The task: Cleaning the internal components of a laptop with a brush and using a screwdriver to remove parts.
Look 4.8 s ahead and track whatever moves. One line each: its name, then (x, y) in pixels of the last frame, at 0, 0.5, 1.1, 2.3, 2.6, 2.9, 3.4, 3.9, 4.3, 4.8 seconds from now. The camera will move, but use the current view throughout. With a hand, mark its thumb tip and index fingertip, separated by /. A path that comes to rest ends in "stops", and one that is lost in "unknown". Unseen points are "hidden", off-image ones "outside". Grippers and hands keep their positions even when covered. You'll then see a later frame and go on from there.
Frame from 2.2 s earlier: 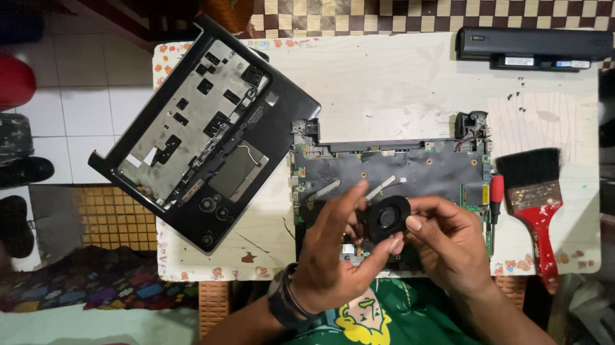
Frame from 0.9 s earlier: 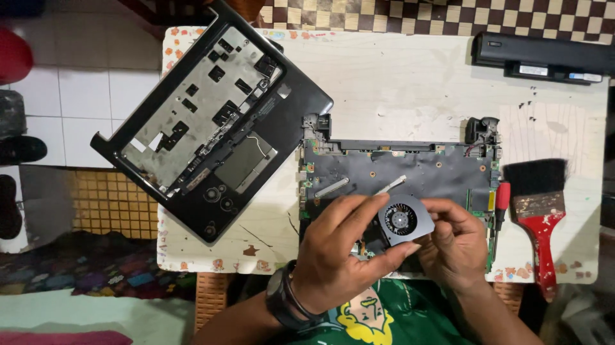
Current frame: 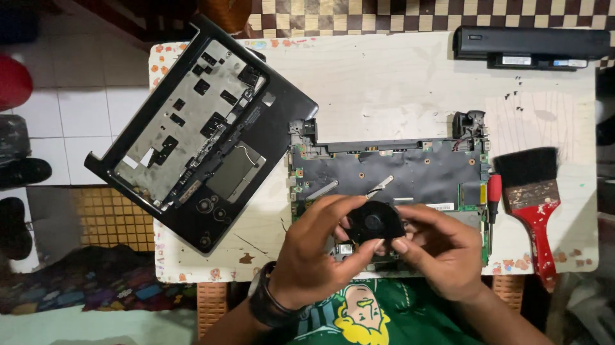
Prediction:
small black laptop cooling fan: (375, 222) (377, 229) (378, 233) (401, 234) (405, 234) (410, 234) (392, 225) (388, 231) (388, 235) (383, 235)
left hand: (375, 241)/(363, 201) (365, 233)/(365, 214) (372, 241)/(365, 230) (411, 261)/(394, 229) (410, 256)/(395, 231) (410, 251)/(394, 231) (390, 234)/(381, 213) (387, 243)/(372, 233) (379, 238)/(371, 235) (374, 232)/(367, 232)
right hand: (397, 244)/(400, 211) (399, 236)/(397, 213) (393, 242)/(392, 225) (420, 226)/(409, 222) (426, 225)/(407, 217) (428, 230)/(407, 228) (412, 226)/(403, 211) (407, 228)/(393, 222) (404, 233)/(390, 218) (406, 234)/(393, 240)

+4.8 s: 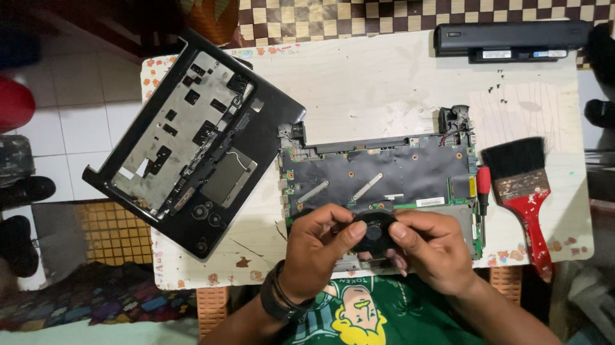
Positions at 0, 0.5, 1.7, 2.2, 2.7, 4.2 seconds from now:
small black laptop cooling fan: (373, 231) (372, 230) (367, 226) (364, 226) (363, 226) (361, 221)
red-handled screwdriver: (483, 196) (483, 196) (483, 196) (495, 184) (608, 84) (587, 51)
left hand: (363, 228)/(357, 229) (358, 223)/(355, 228) (361, 226)/(366, 218) (359, 226)/(363, 219) (357, 225)/(361, 215) (355, 220)/(359, 212)
right hand: (395, 229)/(384, 236) (393, 238)/(383, 247) (494, 180)/(508, 178) (490, 184)/(504, 187) outside/(601, 95) outside

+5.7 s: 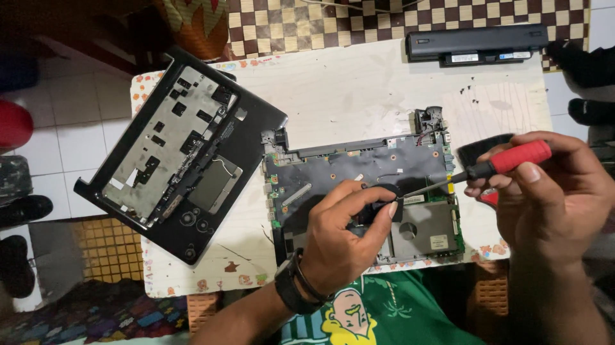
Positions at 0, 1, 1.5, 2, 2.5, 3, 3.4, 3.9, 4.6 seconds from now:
small black laptop cooling fan: (377, 206) (364, 206) (364, 207) (366, 209) (354, 217) (352, 214) (335, 208) (332, 209) (335, 220)
red-handled screwdriver: (480, 171) (538, 127) (535, 100) (574, 138) (407, 203) (399, 203) (499, 90) (493, 90) (542, 170)
left hand: (391, 206)/(392, 195) (375, 203)/(376, 198) (376, 205)/(377, 200) (378, 205)/(378, 201) (365, 211)/(368, 205) (362, 210)/(366, 200) (336, 209)/(339, 194) (331, 211)/(337, 196) (334, 225)/(314, 189)
right hand: (524, 162)/(522, 141) (577, 123)/(582, 107) (572, 102)/(587, 97) (608, 143)/(614, 104) (384, 217)/(381, 202) (381, 214)/(381, 206) (480, 99)/(482, 100) (487, 99)/(484, 99) (573, 165)/(542, 128)

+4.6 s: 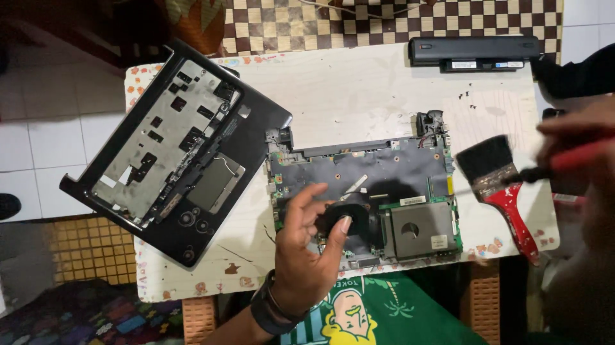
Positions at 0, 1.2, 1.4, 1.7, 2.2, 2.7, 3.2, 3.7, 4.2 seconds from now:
small black laptop cooling fan: (346, 218) (356, 236) stops
red-handled screwdriver: (543, 172) (458, 251) (455, 250) (445, 249) (453, 250) (463, 224) (461, 219) (461, 210) (461, 208)
left hand: (345, 224)/(325, 187) (358, 243)/(345, 221) (359, 243)/(345, 221) (356, 240)/(342, 221) (353, 239)/(339, 220) (356, 242)/(344, 222) stops
right hand: (573, 167)/(540, 132) (499, 281)/(484, 235) (492, 281)/(480, 234) (467, 284)/(464, 236) (488, 280)/(483, 235) (508, 229)/(482, 207) (505, 212)/(477, 204) (501, 196)/(472, 198) (503, 191)/(473, 196)

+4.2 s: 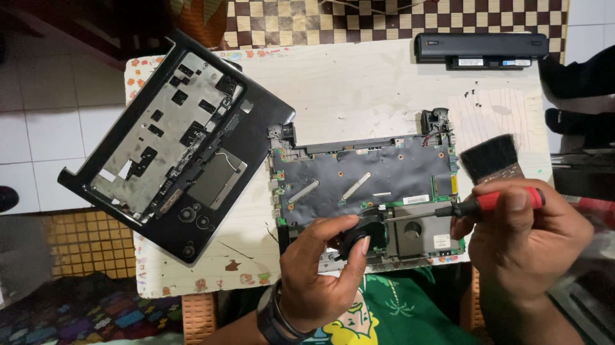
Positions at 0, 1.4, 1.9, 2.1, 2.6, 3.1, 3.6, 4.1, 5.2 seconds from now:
red-handled screwdriver: (468, 208) (466, 251) (462, 240) (460, 238) (465, 241) (462, 243) (458, 246) (446, 254) (448, 253)
left hand: (363, 243)/(353, 222) (359, 239)/(359, 225) (369, 248)/(364, 229) (371, 246)/(367, 232) (369, 244)/(368, 233) (368, 243)/(368, 232) (365, 242)/(367, 230) (362, 240)/(364, 227) (368, 242)/(366, 220)
right hand: (513, 191)/(480, 196) (506, 283)/(493, 238) (513, 251)/(478, 227) (513, 244)/(476, 227) (517, 251)/(482, 230) (507, 253)/(478, 230) (500, 257)/(481, 230) (470, 276)/(467, 241) (472, 272)/(467, 242)

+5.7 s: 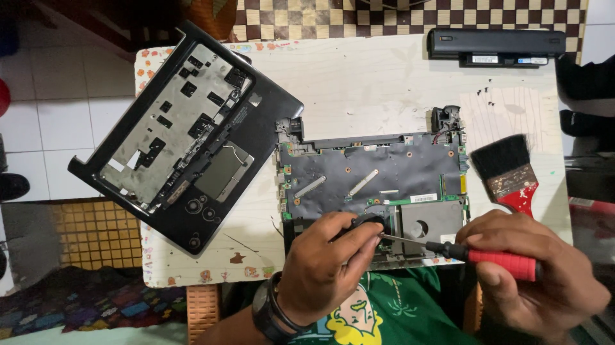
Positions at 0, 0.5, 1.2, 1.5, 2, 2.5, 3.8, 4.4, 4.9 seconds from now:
red-handled screwdriver: (459, 252) (454, 253) (461, 254) (474, 245) (469, 239) (466, 240) (456, 252) (443, 257) (477, 262)
left hand: (373, 241)/(378, 224) (373, 240)/(377, 224) (375, 239)/(377, 221) (375, 237)/(374, 225) (377, 237)/(377, 229) (377, 239)/(377, 230) (376, 238)/(377, 227) (377, 238)/(355, 209) (373, 235)/(347, 202)
right hand: (483, 264)/(479, 240) (475, 267)/(477, 244) (484, 269)/(481, 242) (506, 254)/(498, 234) (504, 242)/(498, 229) (491, 246)/(492, 232) (461, 284)/(474, 243) (460, 274)/(469, 244) (520, 292)/(518, 257)

